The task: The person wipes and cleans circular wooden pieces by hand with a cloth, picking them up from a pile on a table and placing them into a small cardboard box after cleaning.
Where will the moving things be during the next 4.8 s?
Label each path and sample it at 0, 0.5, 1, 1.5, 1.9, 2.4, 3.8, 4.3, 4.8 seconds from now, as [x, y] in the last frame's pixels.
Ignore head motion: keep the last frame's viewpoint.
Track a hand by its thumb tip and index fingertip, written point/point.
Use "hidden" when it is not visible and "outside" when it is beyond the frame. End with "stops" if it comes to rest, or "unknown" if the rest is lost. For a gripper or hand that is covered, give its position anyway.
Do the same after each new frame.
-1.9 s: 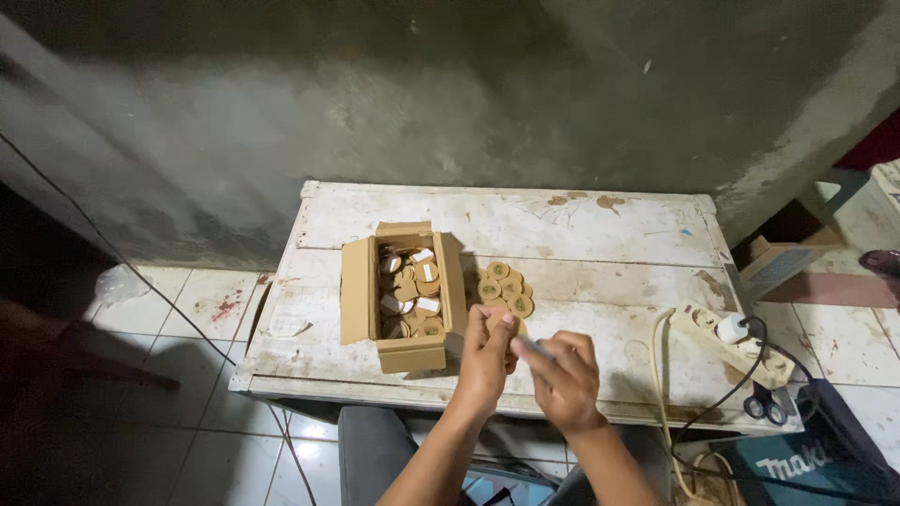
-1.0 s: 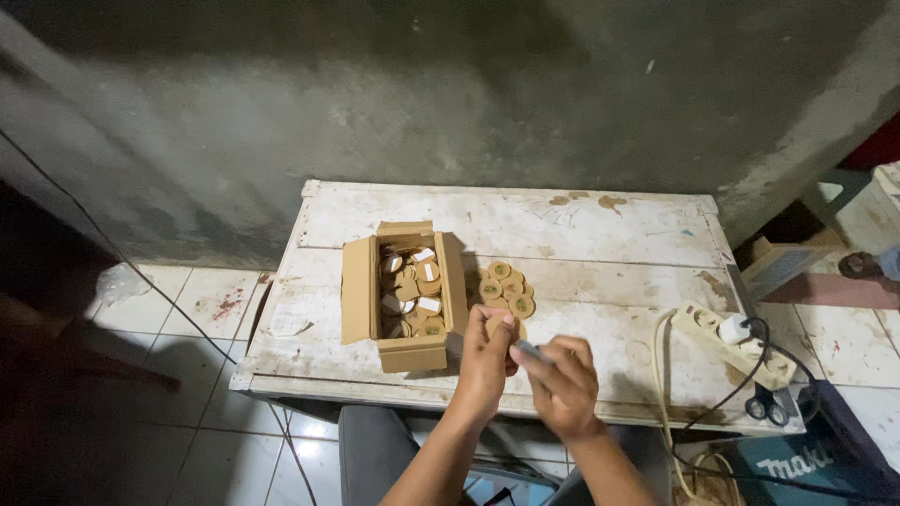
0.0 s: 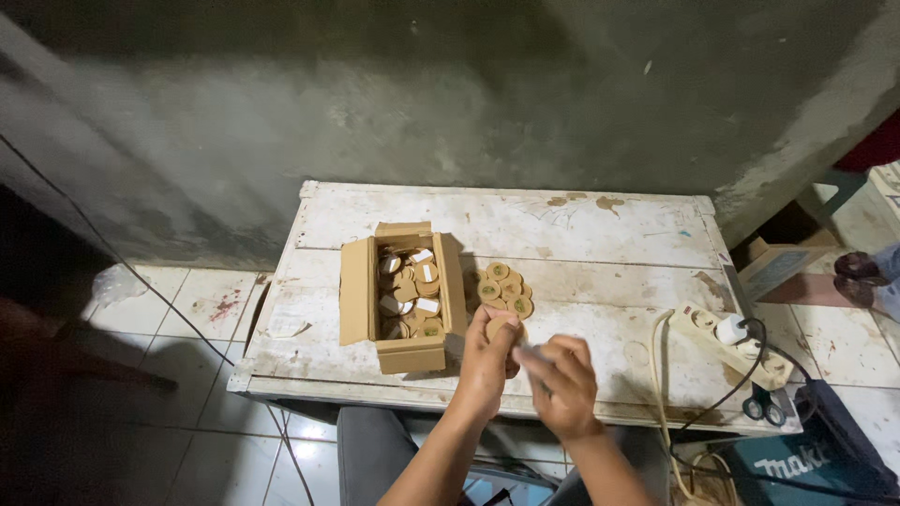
grey folded cloth: [534, 358] [545, 342] [528, 362] [532, 353] [541, 350] [534, 364] [536, 359] [546, 351] [548, 340]
right hand: [523, 363]/[517, 351] [539, 346]/[527, 337] [523, 371]/[508, 361] [524, 363]/[517, 346] [534, 354]/[524, 343] [530, 368]/[514, 361] [535, 366]/[520, 355] [534, 356]/[532, 345] [545, 342]/[534, 333]

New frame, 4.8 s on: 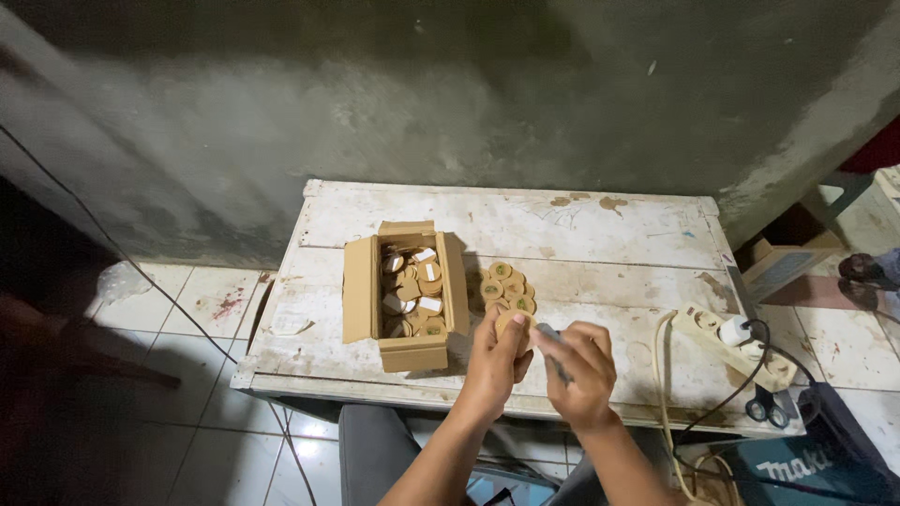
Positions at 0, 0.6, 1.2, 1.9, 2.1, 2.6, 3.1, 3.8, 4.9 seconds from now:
grey folded cloth: [550, 340] [546, 343] [559, 327] [560, 330] [556, 335] [539, 358] [546, 352] [533, 370] [558, 355]
right hand: [547, 342]/[536, 333] [539, 349]/[531, 336] [552, 333]/[543, 320] [557, 331]/[560, 345] [552, 336]/[547, 335] [526, 365]/[515, 345] [537, 355]/[529, 336] [526, 377]/[515, 355] [546, 350]/[532, 331]

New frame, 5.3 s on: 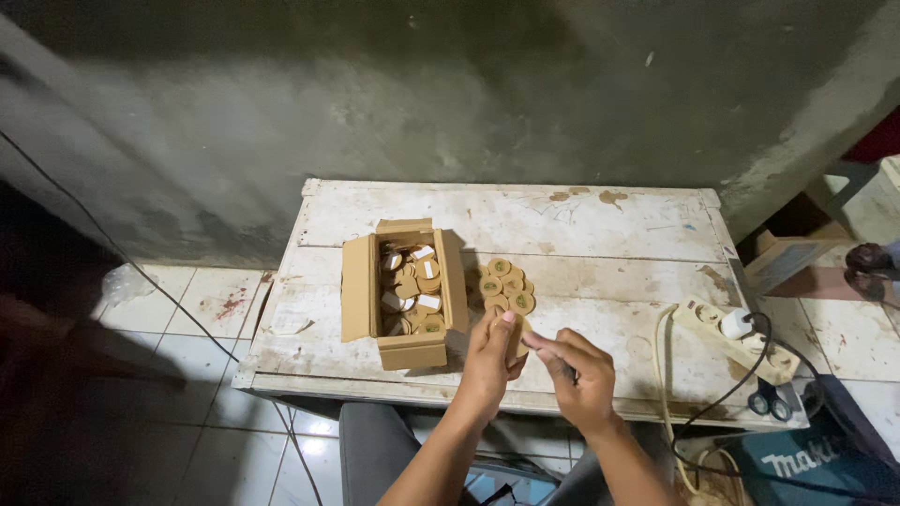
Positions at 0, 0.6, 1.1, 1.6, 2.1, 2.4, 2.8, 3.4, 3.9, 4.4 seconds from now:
grey folded cloth: [557, 360] [556, 357] [557, 352] [560, 350] [553, 360] [556, 347] [551, 351] [552, 332] [548, 344] [535, 361]
right hand: [540, 352]/[528, 333] [543, 350]/[531, 331] [541, 343]/[533, 321] [545, 337]/[534, 322] [538, 359]/[531, 339] [542, 338]/[532, 319] [537, 347]/[523, 331] [540, 324]/[523, 313] [533, 339]/[520, 326] [521, 356]/[507, 340]

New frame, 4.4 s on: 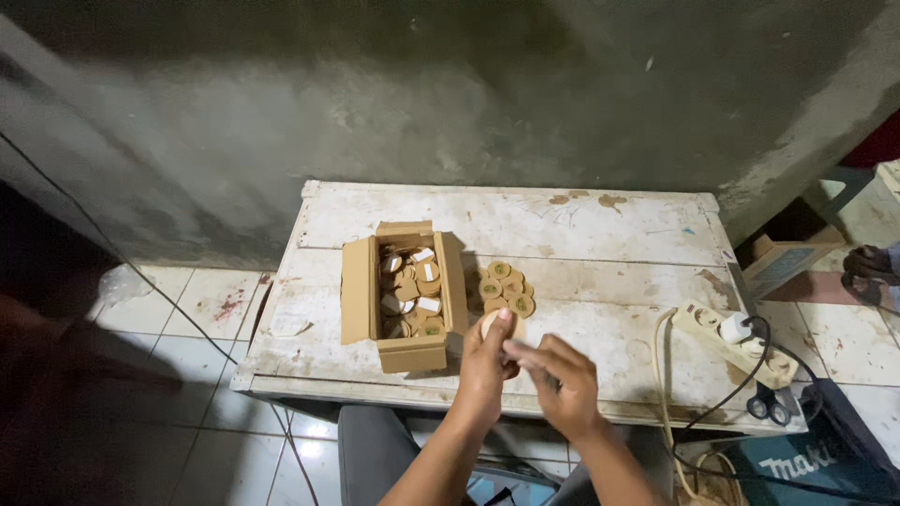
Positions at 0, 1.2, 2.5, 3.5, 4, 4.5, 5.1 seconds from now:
grey folded cloth: [537, 365] [543, 361] [546, 351] [553, 346] [552, 332] [556, 332] [549, 330]
round wooden disc: [502, 330] [502, 329] [501, 330] [507, 332] [510, 332] [519, 339] [512, 334]
left hand: [507, 311]/[500, 342] [508, 309]/[500, 341] [505, 308]/[505, 337] [506, 302]/[491, 338] [512, 301]/[494, 335] [520, 310]/[523, 336] [508, 303]/[512, 334]
right hand: [522, 360]/[509, 345] [528, 354]/[512, 340] [529, 343]/[515, 331] [535, 338]/[519, 328] [538, 324]/[520, 315] [545, 328]/[526, 324] [536, 326]/[518, 322]

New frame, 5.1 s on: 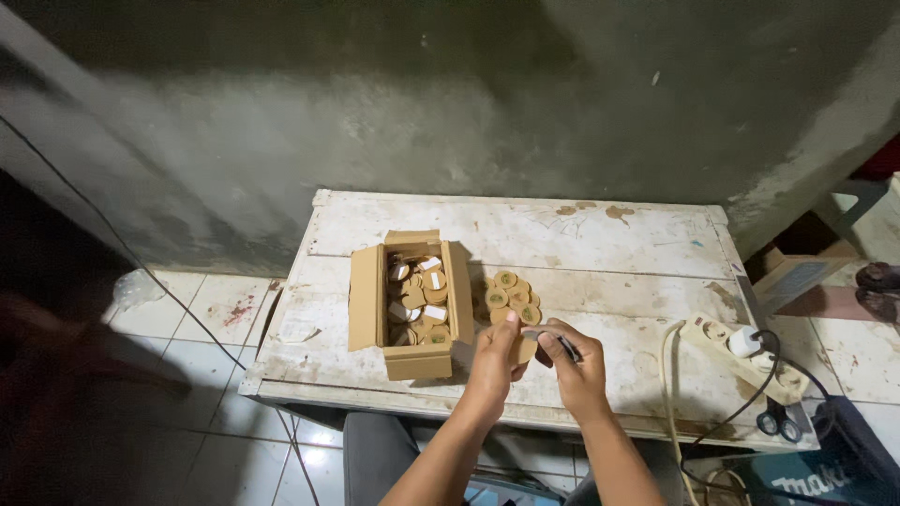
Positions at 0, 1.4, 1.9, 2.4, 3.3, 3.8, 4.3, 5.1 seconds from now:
grey folded cloth: [554, 340] [556, 352] [565, 347] [538, 351] [538, 319] [539, 325] [526, 348] [534, 330]
round wooden disc: [517, 344] [517, 347] [523, 354] [508, 349] [501, 295] stops
round wooden disc: hidden hidden hidden hidden hidden hidden [421, 291] [489, 312]
left hand: [514, 312]/[518, 343] [511, 319]/[517, 349] [516, 318]/[527, 354] [504, 336]/[504, 350] [441, 312]/[440, 312] [434, 327]/[432, 326] [422, 287]/[425, 285] [503, 323]/[493, 316]
right hand: [541, 336]/[523, 332] [542, 348]/[524, 339] [541, 333]/[524, 339] [533, 357]/[523, 344] [526, 317]/[528, 325] [543, 324]/[538, 338] [528, 340]/[533, 345] [533, 316]/[528, 312]

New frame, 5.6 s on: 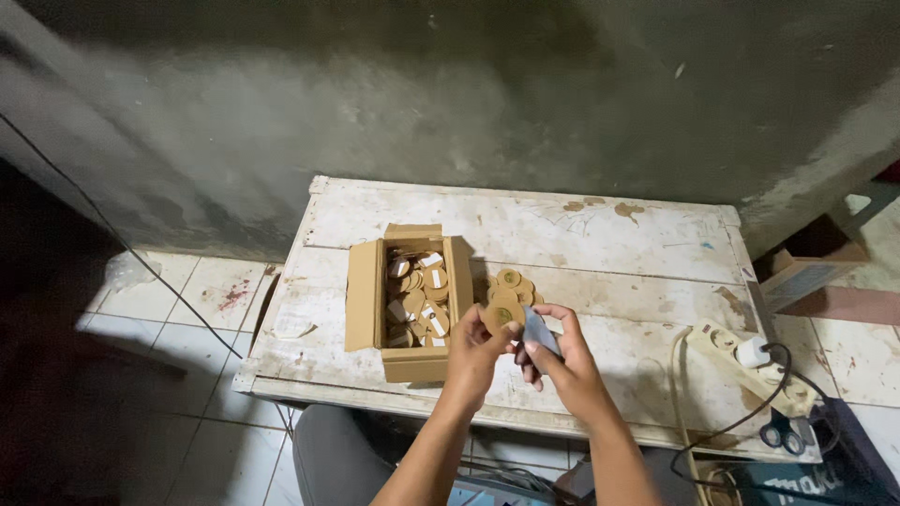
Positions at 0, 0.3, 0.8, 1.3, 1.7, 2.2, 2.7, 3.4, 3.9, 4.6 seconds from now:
grey folded cloth: [539, 335] [534, 331] [533, 315] [548, 324] [555, 327] [545, 363] [548, 385] [553, 381] [540, 372] [540, 373]
round wooden disc: [503, 316] [490, 317] [491, 323] [509, 334] [513, 331] [510, 335] [516, 341] stops
left hand: [517, 325]/[503, 328] [504, 319]/[497, 317] [506, 323]/[489, 333] [525, 337]/[511, 332] [527, 337]/[517, 335] [506, 335]/[512, 318] [509, 338]/[520, 327] stops
right hand: [529, 343]/[532, 313] [551, 338]/[561, 326] [551, 327]/[557, 331] [567, 316]/[551, 317] [566, 321]/[570, 313] [534, 361]/[525, 343] [526, 381]/[529, 357] [541, 383]/[530, 367] [547, 380]/[532, 363] [535, 384]/[527, 366]

